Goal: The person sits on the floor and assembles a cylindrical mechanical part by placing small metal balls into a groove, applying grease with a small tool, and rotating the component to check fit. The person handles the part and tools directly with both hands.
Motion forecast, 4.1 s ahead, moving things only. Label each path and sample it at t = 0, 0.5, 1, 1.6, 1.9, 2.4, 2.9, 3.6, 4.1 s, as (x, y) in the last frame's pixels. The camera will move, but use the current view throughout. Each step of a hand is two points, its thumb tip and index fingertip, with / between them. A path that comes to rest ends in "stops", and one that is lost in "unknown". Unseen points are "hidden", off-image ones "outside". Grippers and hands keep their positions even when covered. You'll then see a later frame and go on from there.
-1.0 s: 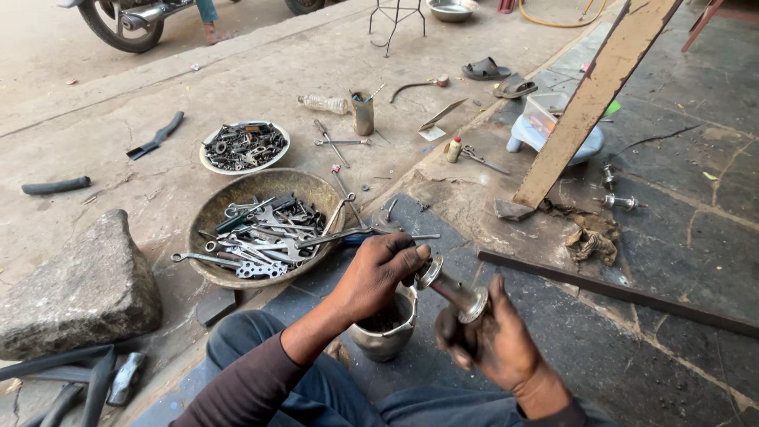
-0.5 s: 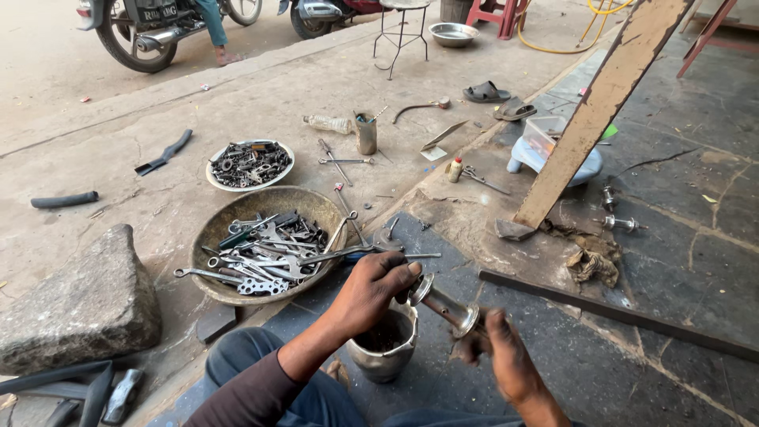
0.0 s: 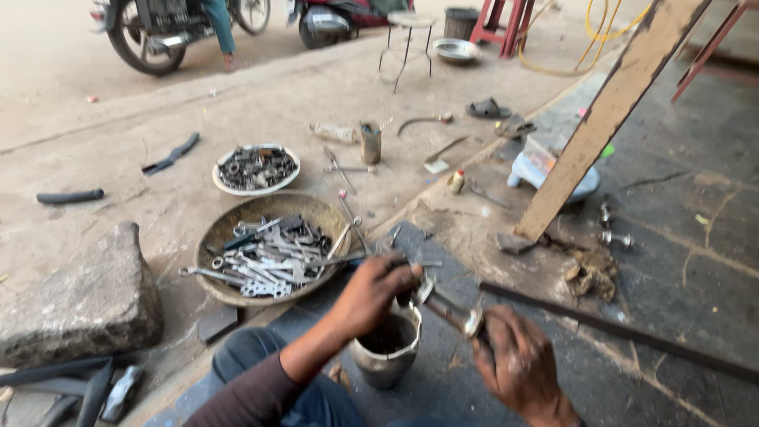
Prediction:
silver flanged bicycle hub: (448, 308) (472, 336) (514, 381) (528, 367) (503, 353) (453, 293) (463, 271) (478, 279) (465, 281)
left hand: (419, 267)/(414, 287) (444, 321)/(430, 314) (477, 366)/(460, 360) (470, 350)/(462, 349) (447, 336)/(438, 328) (397, 272)/(407, 267) (446, 250)/(434, 261) (461, 251)/(458, 263) (444, 261)/(441, 278)
right hand: (476, 337)/(486, 318) (518, 353)/(500, 373) (571, 397)/(535, 403) (609, 386)/(566, 380) (576, 363)/(537, 352) (508, 301)/(482, 298) (491, 277)/(471, 282) (500, 286)/(487, 280) (488, 292)/(477, 289)

